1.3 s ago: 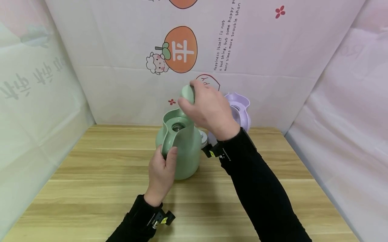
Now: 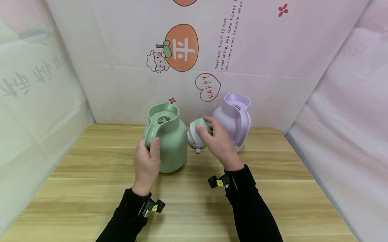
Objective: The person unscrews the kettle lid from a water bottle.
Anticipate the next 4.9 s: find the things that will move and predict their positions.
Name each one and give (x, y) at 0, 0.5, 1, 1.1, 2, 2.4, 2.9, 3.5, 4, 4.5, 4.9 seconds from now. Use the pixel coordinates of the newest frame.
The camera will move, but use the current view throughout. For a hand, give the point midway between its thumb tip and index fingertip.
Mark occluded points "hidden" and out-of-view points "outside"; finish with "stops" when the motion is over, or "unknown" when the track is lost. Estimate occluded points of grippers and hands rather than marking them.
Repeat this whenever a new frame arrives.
green thermos kettle: (167, 139) (158, 135) (151, 131) (149, 129) (143, 124) stops
green and white kettle lid: (198, 130) (195, 139) (191, 146) (189, 148) (182, 150) (176, 142) (175, 141) (172, 142) (172, 140) (176, 137) (175, 138)
left hand: (160, 140) (151, 135) (144, 128) (143, 127) (137, 122) stops
right hand: (204, 121) (200, 129) (197, 135) (196, 137) (189, 140) (183, 134) (183, 136) (180, 140) (178, 145) stops

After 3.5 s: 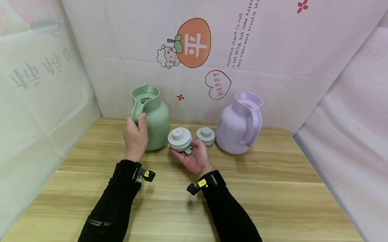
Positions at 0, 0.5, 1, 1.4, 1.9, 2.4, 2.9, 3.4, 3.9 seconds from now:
right hand: (188, 138) (186, 143) (184, 142) (183, 143) (184, 145) (186, 147) stops

